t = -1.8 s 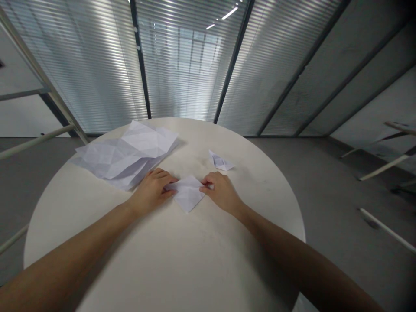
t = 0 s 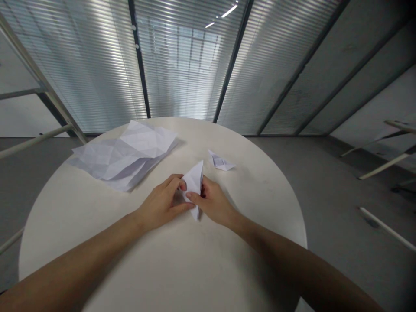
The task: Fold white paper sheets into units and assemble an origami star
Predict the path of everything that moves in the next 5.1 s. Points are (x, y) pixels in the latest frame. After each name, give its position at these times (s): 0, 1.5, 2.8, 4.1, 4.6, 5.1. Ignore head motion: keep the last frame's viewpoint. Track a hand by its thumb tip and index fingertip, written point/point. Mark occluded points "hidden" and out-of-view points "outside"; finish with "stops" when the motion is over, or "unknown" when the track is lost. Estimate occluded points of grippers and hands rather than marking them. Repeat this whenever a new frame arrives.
folded white paper boat: (194, 186) (189, 188) (186, 196) (186, 196) stops
left hand: (191, 205)/(186, 194) (174, 192)/(182, 182) (177, 206)/(178, 200) (180, 206)/(180, 198) (177, 189)/(170, 193) (176, 188)/(184, 185)
right hand: (190, 192)/(189, 186) (192, 194)/(188, 179) (200, 205)/(191, 199) (191, 205)/(186, 191) (190, 189)/(198, 191) (188, 195)/(188, 184)

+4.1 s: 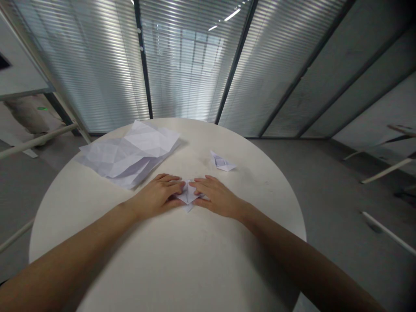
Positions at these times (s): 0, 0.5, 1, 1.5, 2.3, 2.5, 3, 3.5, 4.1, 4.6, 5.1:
folded white paper boat: (188, 194) (187, 194) (186, 196) (189, 193) (187, 190) (188, 190) (186, 197) (188, 200) (186, 194) (187, 185) (191, 187)
left hand: (183, 203)/(184, 195) (181, 187)/(173, 191) (180, 187)/(187, 183) (182, 187)/(187, 185) (182, 193)/(182, 193) (181, 193)/(183, 184) (180, 202)/(180, 200) (182, 203)/(180, 201) (181, 195)/(180, 195) (182, 193)/(187, 169) (189, 198)/(195, 177)
right hand: (193, 202)/(189, 189) (193, 187)/(201, 190) (191, 193)/(191, 183) (195, 188)/(192, 184) (197, 192)/(194, 192) (197, 190)/(194, 177) (195, 202)/(190, 198) (189, 205)/(191, 200) (190, 196)/(187, 195) (191, 188)/(189, 184) (192, 192)/(195, 180)

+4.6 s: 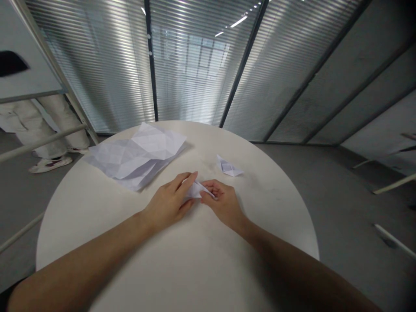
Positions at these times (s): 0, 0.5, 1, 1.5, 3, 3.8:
folded white paper boat: (197, 190) (202, 193) (199, 189) (196, 198) stops
left hand: (192, 198)/(198, 174) (199, 203)/(205, 183) (202, 202)/(201, 179) (193, 197)/(202, 185) (193, 192)/(189, 189) (195, 193)/(189, 198)
right hand: (201, 193)/(199, 189) (203, 198)/(206, 185) (200, 197)/(197, 183) (204, 195)/(198, 189) (201, 193)/(205, 193) (200, 193)/(203, 198)

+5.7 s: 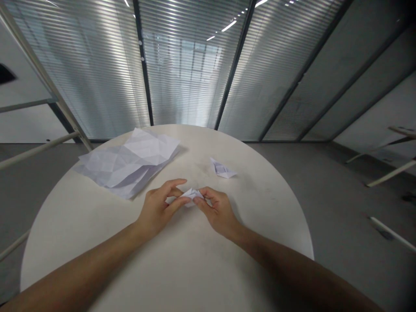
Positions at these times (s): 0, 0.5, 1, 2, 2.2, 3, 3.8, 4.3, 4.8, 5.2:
folded white paper boat: (192, 196) (189, 197) (193, 200) (190, 209) (191, 208) (187, 204) (188, 184) (190, 185) (192, 191) (211, 177)
left hand: (187, 199)/(187, 188) (177, 205)/(187, 207) (187, 199)/(188, 193) (183, 212)/(181, 213) (184, 210)/(182, 209) (181, 203)/(183, 205) (166, 180)/(164, 183) (169, 180)/(166, 182) unknown
right hand: (194, 199)/(190, 200) (196, 196)/(190, 189) (194, 198)/(197, 198) (199, 216)/(195, 211) (195, 222)/(194, 209) (193, 204)/(191, 206) (215, 183)/(214, 185) (216, 184)/(215, 187) (215, 189)/(213, 192) (228, 182)/(226, 185)

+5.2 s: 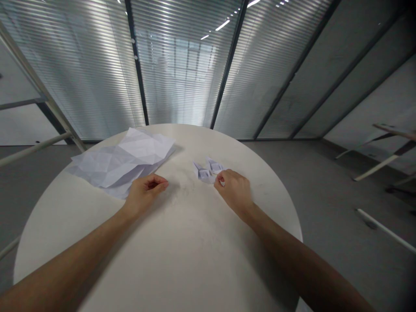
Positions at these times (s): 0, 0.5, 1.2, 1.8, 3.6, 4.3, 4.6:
folded white paper boat: (205, 174) (211, 169) stops
creased white paper sheet: (128, 156) (128, 156) (125, 156) (128, 148) (180, 194) (176, 198) (180, 198)
left hand: (168, 185)/(166, 186) (167, 185)/(166, 186) (123, 178)/(125, 166) (118, 163)/(128, 151) (156, 199)/(152, 178) (171, 214)/(174, 202) (175, 221)/(178, 188)
right hand: (221, 179)/(219, 182) (225, 175)/(225, 177) (222, 174)/(223, 170) (216, 177)/(220, 163) (206, 201)/(214, 174) (179, 219)/(179, 188) (186, 220)/(184, 191)

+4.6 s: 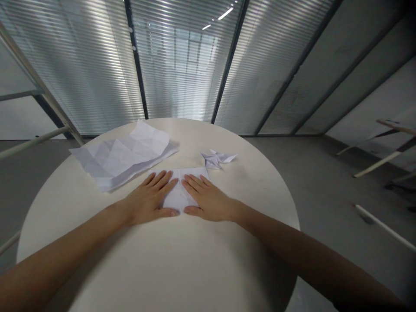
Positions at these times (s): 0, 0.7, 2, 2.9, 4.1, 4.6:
creased white paper sheet: (179, 191) (173, 193) (181, 192) (181, 178) (177, 185) (179, 182)
left hand: (174, 213)/(177, 181) (164, 214)/(167, 179) (159, 202)/(162, 204) (164, 194)/(170, 185) (165, 204)/(168, 180) (166, 203)/(168, 174)
right hand: (185, 212)/(183, 183) (175, 210)/(169, 185) (209, 235)/(190, 190) (199, 184)/(196, 172) (189, 197)/(187, 176) (186, 199)/(189, 164)

